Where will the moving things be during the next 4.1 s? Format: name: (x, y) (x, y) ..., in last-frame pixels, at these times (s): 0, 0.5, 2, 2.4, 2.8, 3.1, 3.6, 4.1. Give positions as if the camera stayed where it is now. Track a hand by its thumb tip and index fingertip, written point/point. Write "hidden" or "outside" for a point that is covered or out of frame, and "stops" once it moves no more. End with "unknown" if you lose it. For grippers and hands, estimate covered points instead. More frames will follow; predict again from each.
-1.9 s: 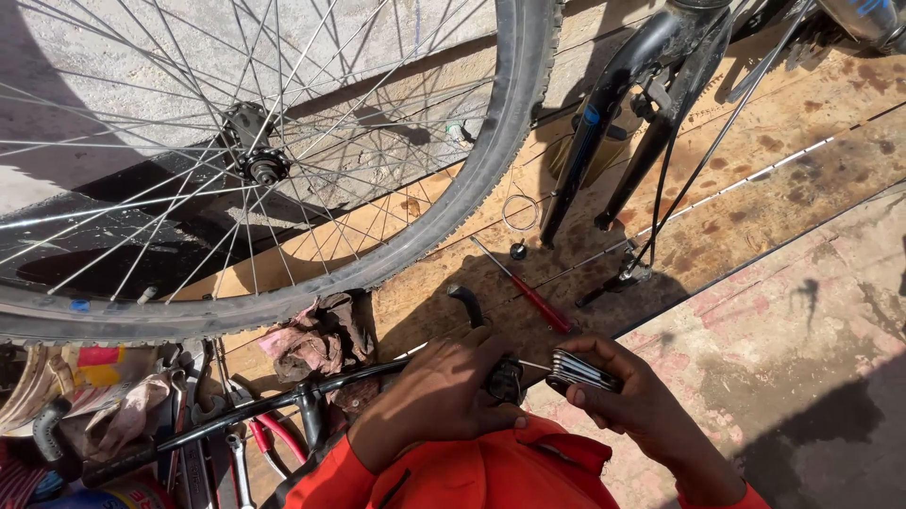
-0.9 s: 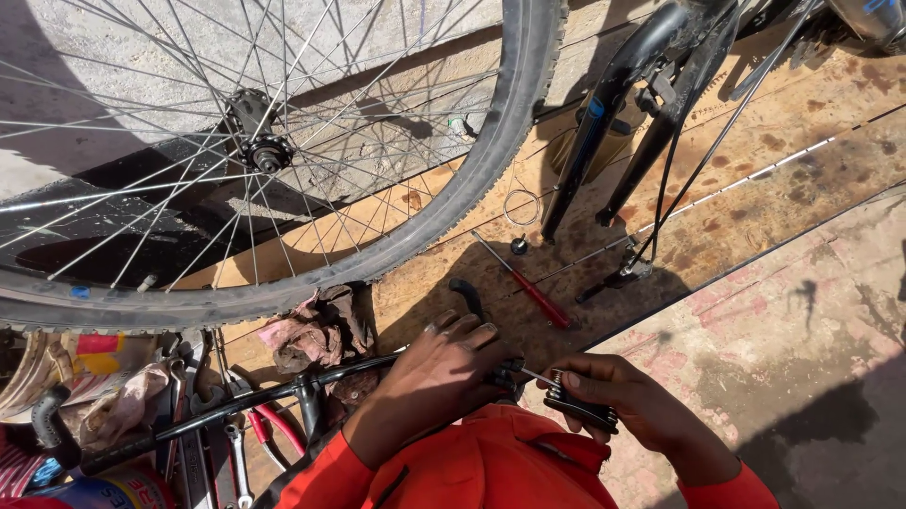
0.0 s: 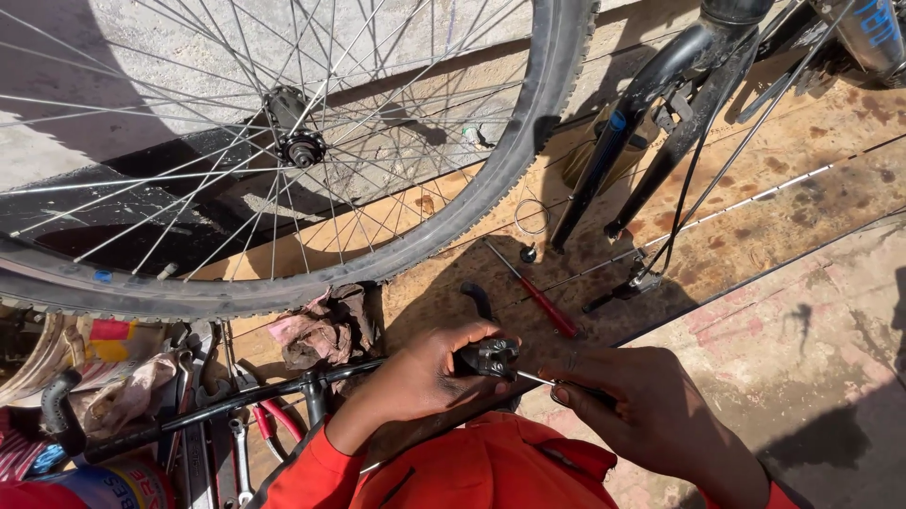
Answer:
folding hex key multi-tool: (589, 394) (573, 383) (575, 397) (580, 395) (583, 420) (575, 406) (622, 412) (576, 417)
black bicycle stem: (486, 358) (492, 371) (506, 366) (513, 374) (518, 375) (513, 372) (487, 358) (508, 369)
left hand: (503, 387)/(517, 351) (451, 379)/(514, 348) (484, 360)/(523, 335) (492, 356)/(528, 344) (497, 355)/(529, 341) (498, 359)/(536, 342) (480, 366)/(513, 335) (536, 409)/(526, 365)
right hand: (560, 389)/(535, 366) (566, 403)/(542, 379) (577, 393)/(560, 371) (558, 394)/(551, 386) (574, 377)/(555, 386) (547, 428)/(565, 391) (589, 430)/(576, 386) (556, 424)/(529, 384)

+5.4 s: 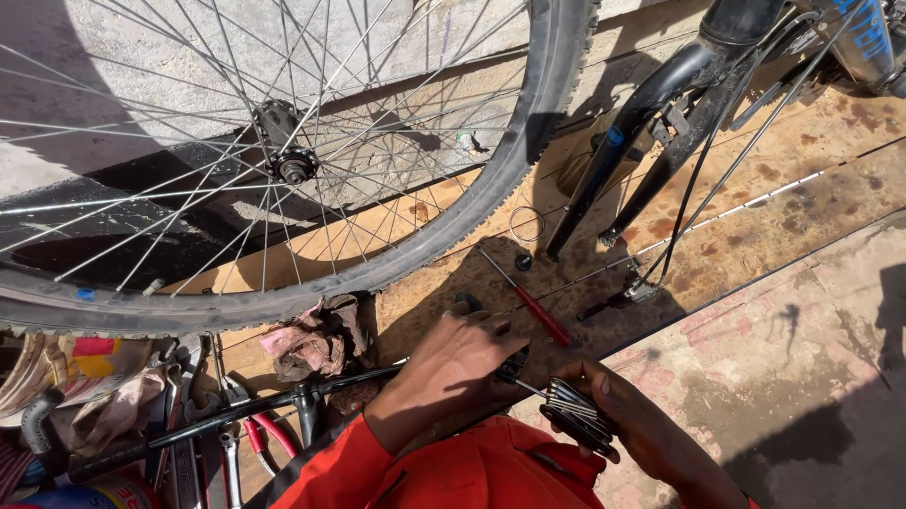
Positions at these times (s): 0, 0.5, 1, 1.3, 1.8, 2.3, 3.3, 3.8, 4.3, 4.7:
folding hex key multi-tool: (576, 414) (568, 424) (571, 425) (578, 416) (601, 421) (616, 402) (595, 400) (596, 395) (598, 384) (600, 392)
black bicycle stem: (507, 366) (511, 367) (518, 372) (512, 378) (519, 379) (528, 384) (525, 364) (519, 372) (530, 362) (524, 379)
left hand: (494, 343)/(526, 331) (500, 332)/(510, 333) (468, 375)/(497, 328) (526, 340)/(531, 369) (508, 363)/(520, 365) (512, 401)/(543, 361) (500, 361)/(527, 323) (470, 355)/(522, 329) (499, 347)/(532, 326) (497, 350)/(505, 356)
right hand: (581, 385)/(552, 387) (550, 401)/(540, 421) (553, 404)/(543, 418) (569, 390)/(552, 406) (586, 409)/(563, 397) (586, 403)/(575, 374) (567, 400)/(568, 375) (569, 399)/(572, 368) (568, 384)/(566, 372) (573, 391)/(580, 367)

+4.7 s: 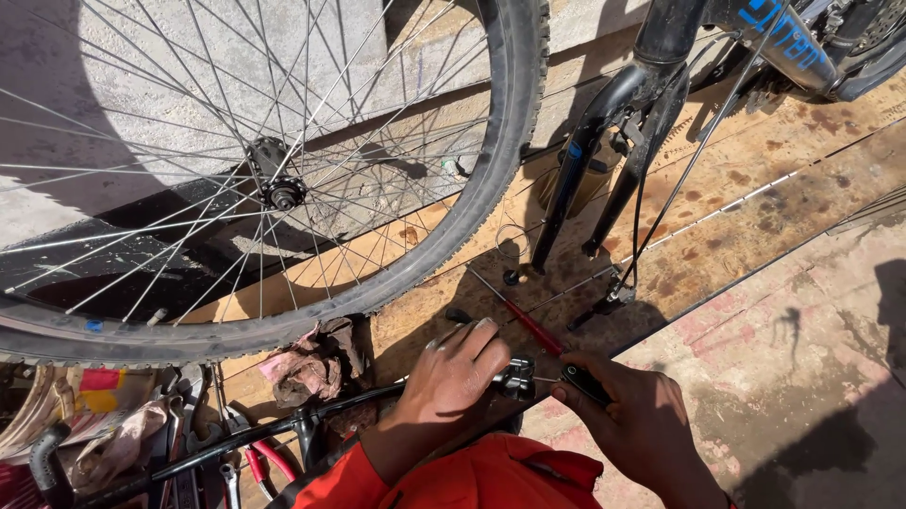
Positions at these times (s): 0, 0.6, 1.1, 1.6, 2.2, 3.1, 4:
folding hex key multi-tool: (585, 385) (589, 386) (598, 404) (574, 402) (552, 409) (580, 400) (578, 397)
black bicycle stem: (512, 378) (513, 384) (466, 364) (487, 385) (493, 383) (511, 374) (504, 371)
left hand: (485, 352)/(492, 356) (499, 374)/(520, 351) (495, 389)/(498, 346) (482, 385)/(510, 360) (495, 358)/(490, 353) (477, 392)/(517, 342) (506, 387)/(522, 349)
right hand: (558, 385)/(565, 362) (560, 388)/(568, 374) (568, 409)/(565, 391) (548, 406)/(540, 380) (539, 406)/(529, 380) (562, 374)/(548, 363) (555, 386)/(551, 378)

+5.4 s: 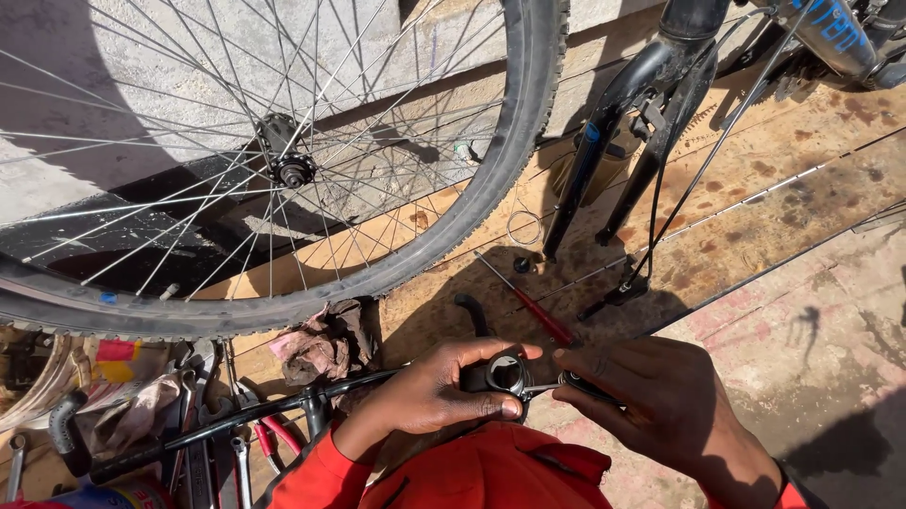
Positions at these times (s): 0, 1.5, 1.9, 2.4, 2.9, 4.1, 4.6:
folding hex key multi-tool: (587, 387) (563, 384) (565, 378) (571, 380) (639, 362) (577, 404) (552, 388)
black bicycle stem: (495, 376) (482, 375) (488, 375) (497, 388) (474, 378) (495, 387) (488, 355)
left hand: (515, 404)/(543, 352) (506, 400)/(514, 335) (490, 394)/(495, 344) (528, 413)/(526, 370) (506, 405)/(510, 367) (525, 417)/(537, 398) (458, 363)/(493, 318)
right hand: (556, 397)/(555, 360) (550, 376)/(532, 345) (550, 373)/(530, 345) (554, 372)/(537, 343) (640, 339)/(612, 324) (562, 434)/(537, 398) (537, 346)/(510, 344)

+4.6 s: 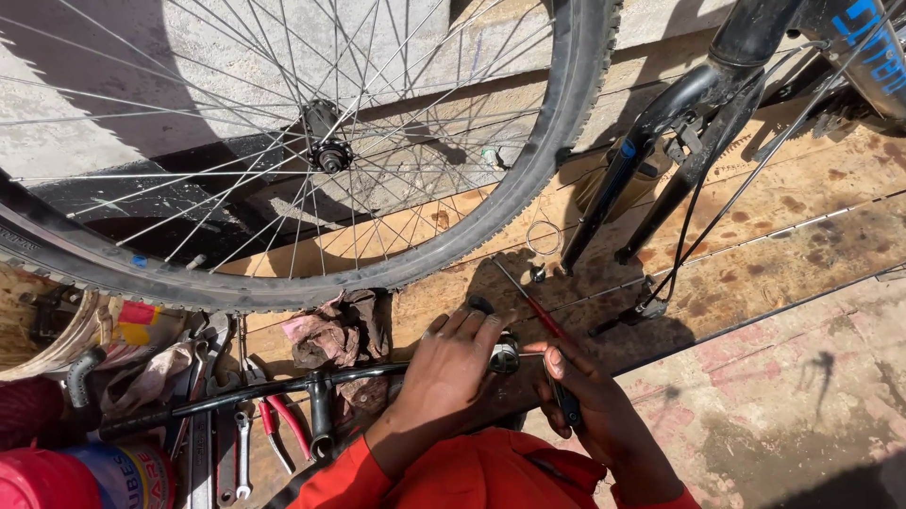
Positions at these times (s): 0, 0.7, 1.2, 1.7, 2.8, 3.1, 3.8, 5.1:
folding hex key multi-tool: (562, 393) (571, 382) (569, 385) (570, 393) (599, 396) (602, 394) (588, 393) (609, 381)
black bicycle stem: (501, 353) (505, 369) (500, 356) (499, 367) (503, 396) (506, 398) (501, 394) (541, 372)
left hand: (470, 358)/(509, 318) (517, 394)/(521, 338) (503, 382)/(521, 337) (524, 400)/(526, 351) (512, 362)/(552, 355) (524, 369)/(562, 358) (529, 355)/(557, 400) (574, 404)/(577, 369)
right hand: (551, 350)/(523, 346) (558, 338)/(536, 345) (552, 356)/(528, 354) (555, 364)/(530, 365) (595, 398)/(562, 376) (601, 394)/(564, 371) (571, 419)/(558, 386) (579, 373)/(577, 378)

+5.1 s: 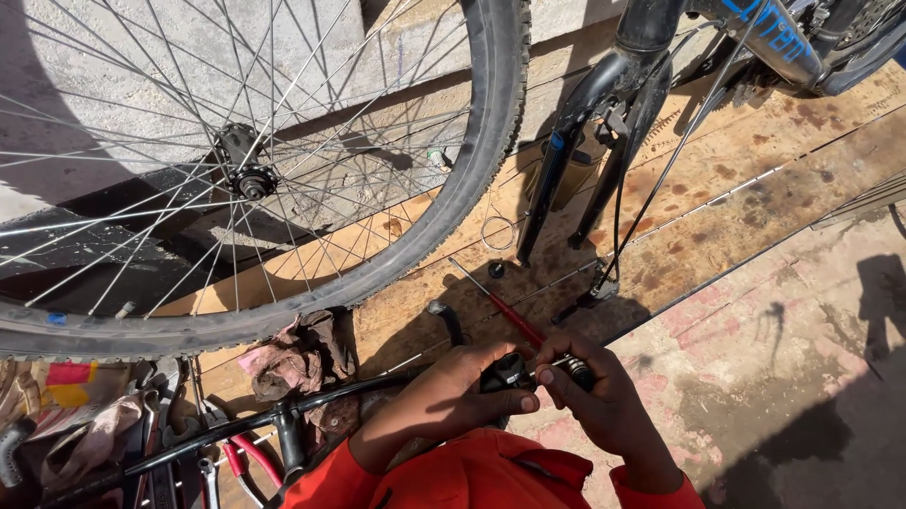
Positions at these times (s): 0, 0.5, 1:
left hand: (537, 403)/(540, 367) (532, 410)/(528, 363) (535, 410)/(546, 391)
right hand: (543, 370)/(542, 375) (537, 370)/(540, 377) (532, 385)/(533, 380)

